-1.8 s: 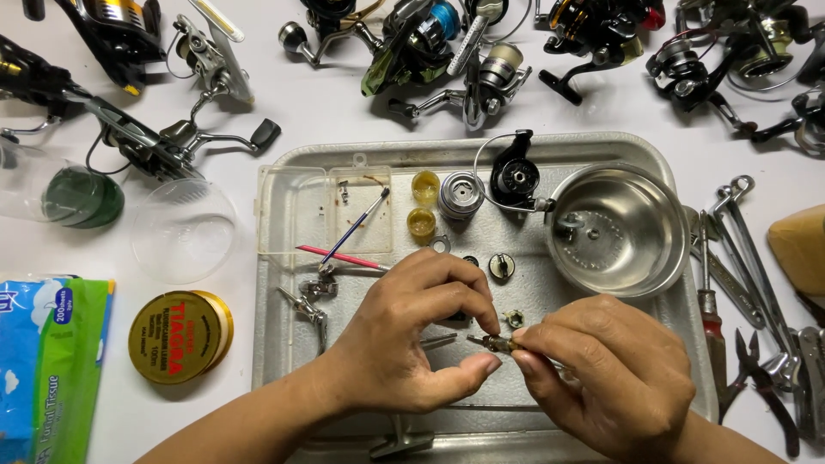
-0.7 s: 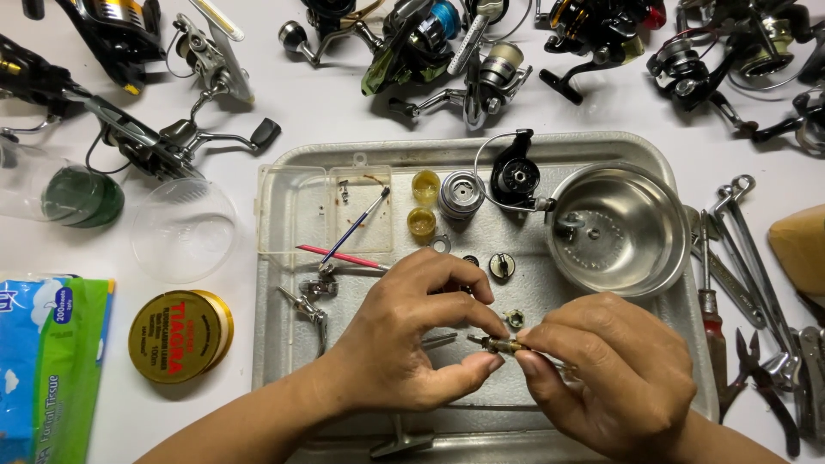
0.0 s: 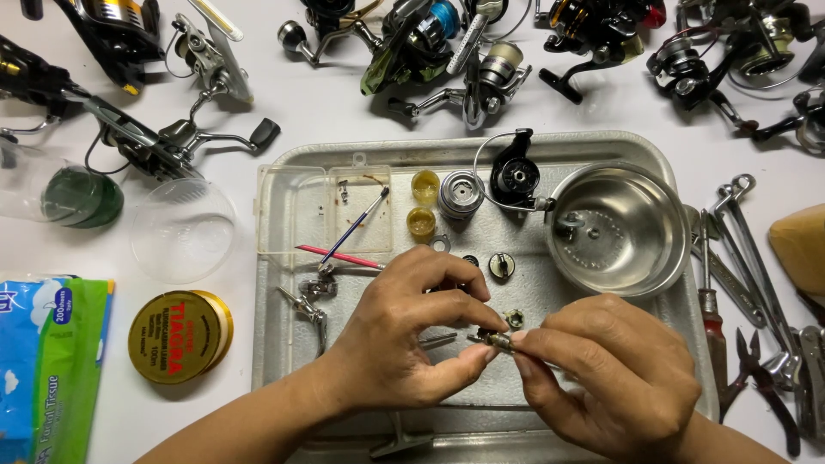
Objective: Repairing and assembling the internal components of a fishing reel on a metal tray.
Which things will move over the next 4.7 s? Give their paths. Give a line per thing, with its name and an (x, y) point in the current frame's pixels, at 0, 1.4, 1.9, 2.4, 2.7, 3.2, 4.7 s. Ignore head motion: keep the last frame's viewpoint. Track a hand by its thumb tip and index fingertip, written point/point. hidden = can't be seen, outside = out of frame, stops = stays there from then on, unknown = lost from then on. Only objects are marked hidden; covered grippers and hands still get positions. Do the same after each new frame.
left hand: (496, 340)/(503, 327) (497, 332)/(489, 310) (496, 333)/(489, 314) (498, 336)/(488, 317) stops
right hand: (519, 350)/(523, 333) (522, 339)/(531, 320) (525, 336)/(530, 325) (525, 336)/(532, 328) (525, 338)/(533, 327) (526, 339)/(531, 328) (510, 336)/(508, 332)

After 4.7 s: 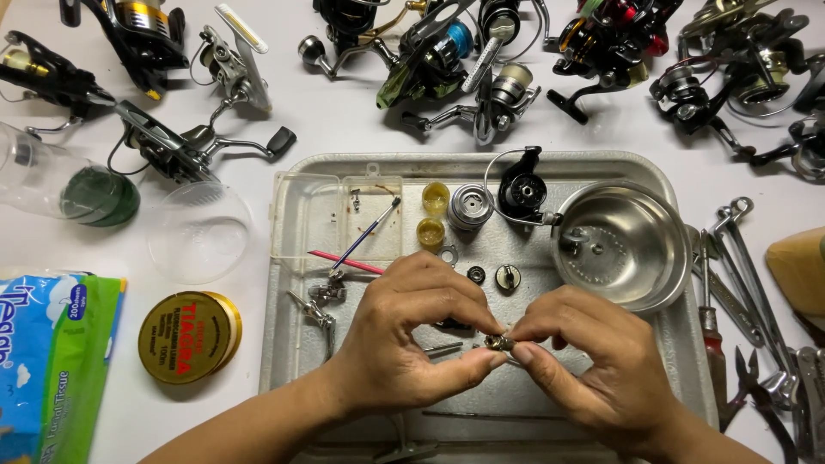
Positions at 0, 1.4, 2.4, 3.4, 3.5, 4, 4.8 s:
left hand: (510, 351)/(497, 331) (506, 352)/(501, 332) (496, 344)/(494, 326) (488, 338)/(491, 324) (489, 340)/(491, 325) stops
right hand: (516, 344)/(514, 340) (536, 357)/(541, 346) (531, 344)/(532, 336) (521, 342)/(526, 333) (528, 340)/(530, 336) (525, 339)/(520, 332) (527, 353)/(521, 328)

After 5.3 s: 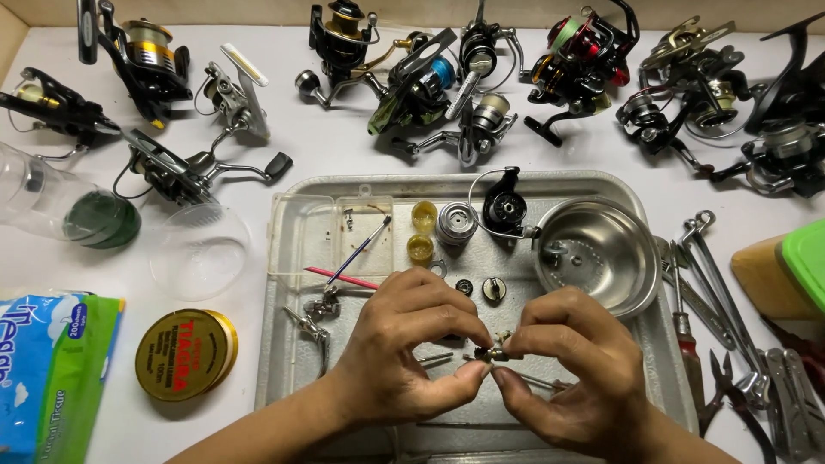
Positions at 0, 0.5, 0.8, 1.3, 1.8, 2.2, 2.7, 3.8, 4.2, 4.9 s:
small steel sleeve: (495, 354) (495, 361) (495, 360) (499, 356) (511, 352) stops
right hand: (494, 364)/(508, 345) (493, 356)/(510, 351) (494, 354)/(509, 350) (499, 351)/(513, 349) (504, 345)/(519, 340) (503, 349)/(518, 339) (500, 346)/(515, 333) (505, 350)/(518, 339) stops

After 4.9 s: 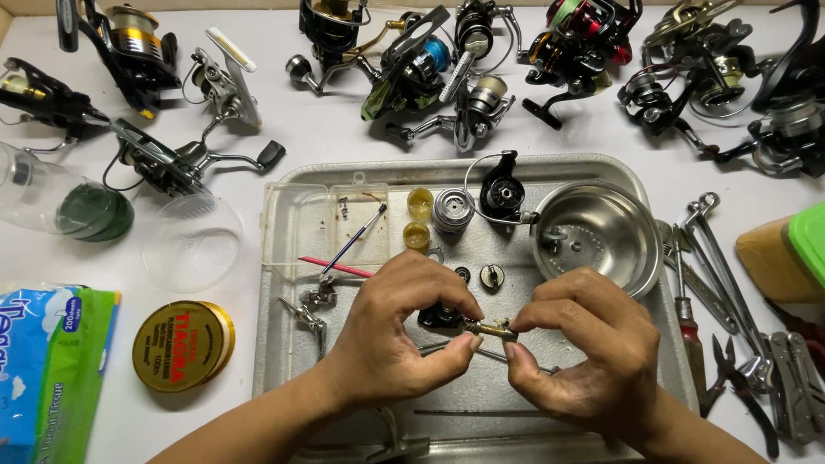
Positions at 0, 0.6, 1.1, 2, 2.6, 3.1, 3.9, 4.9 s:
small steel sleeve: (509, 335) (511, 340) (506, 335) (482, 324) stops
right hand: (506, 332)/(520, 324) (502, 336)/(514, 331) (502, 346)/(513, 287) (501, 330)/(497, 322) (505, 331)/(508, 320) stops

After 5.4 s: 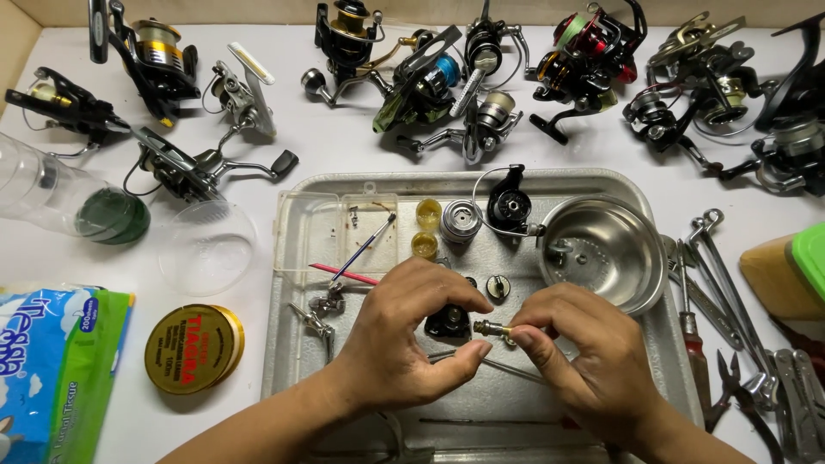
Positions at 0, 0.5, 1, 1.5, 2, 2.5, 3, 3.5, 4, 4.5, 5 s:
brass pinion gear shaft: (495, 330) (493, 330) (494, 334) (496, 345) (502, 353) (499, 344) (497, 341) (496, 333) (494, 331) (494, 339) (499, 339)
small steel sleeve: (494, 330) (491, 330) (493, 334) (496, 345) (509, 353) (513, 348) (514, 345) (495, 333) (494, 331) (498, 341) (497, 338)
left hand: (489, 341)/(486, 312) (484, 338)/(480, 320) (486, 338)/(483, 326) (481, 348)/(485, 333) (491, 356)/(490, 341) (486, 348)/(488, 334) stops
right hand: (516, 331)/(514, 332) (504, 337)/(511, 327) (516, 338)/(514, 336) (500, 355)/(500, 336) (501, 357)/(505, 343) (507, 347)/(516, 337) (510, 342)/(521, 331) (504, 361)/(519, 304) (538, 315)/(536, 271) (505, 347)/(501, 333) (509, 347)/(511, 326)

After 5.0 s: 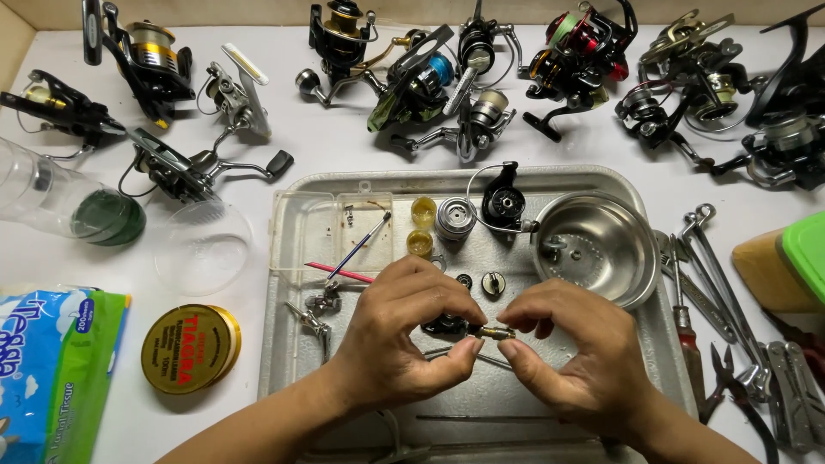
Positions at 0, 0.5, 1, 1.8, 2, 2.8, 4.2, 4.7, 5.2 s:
brass pinion gear shaft: (491, 333) (490, 335) (491, 331) (492, 333) (492, 333) (491, 336) (491, 326) (474, 307) (480, 315)
small steel sleeve: (490, 333) (505, 336) (508, 333) (507, 336) (508, 335) (508, 339) (514, 327) (538, 313) hidden
left hand: (480, 332)/(477, 323) (484, 341)/(474, 326) (481, 338)/(478, 320) (484, 341)/(481, 324) (488, 348)/(487, 310) (485, 341)/(478, 323) (482, 328)/(474, 313) (470, 317)/(463, 302) (474, 324)/(468, 307)
right hand: (502, 341)/(504, 321) (501, 340)/(506, 330) (504, 335)/(508, 322) (504, 336)/(505, 326) (506, 336)/(507, 326) (502, 340)/(507, 327) (515, 331)/(516, 324) (541, 319)/(547, 303) (541, 338)/(528, 319)

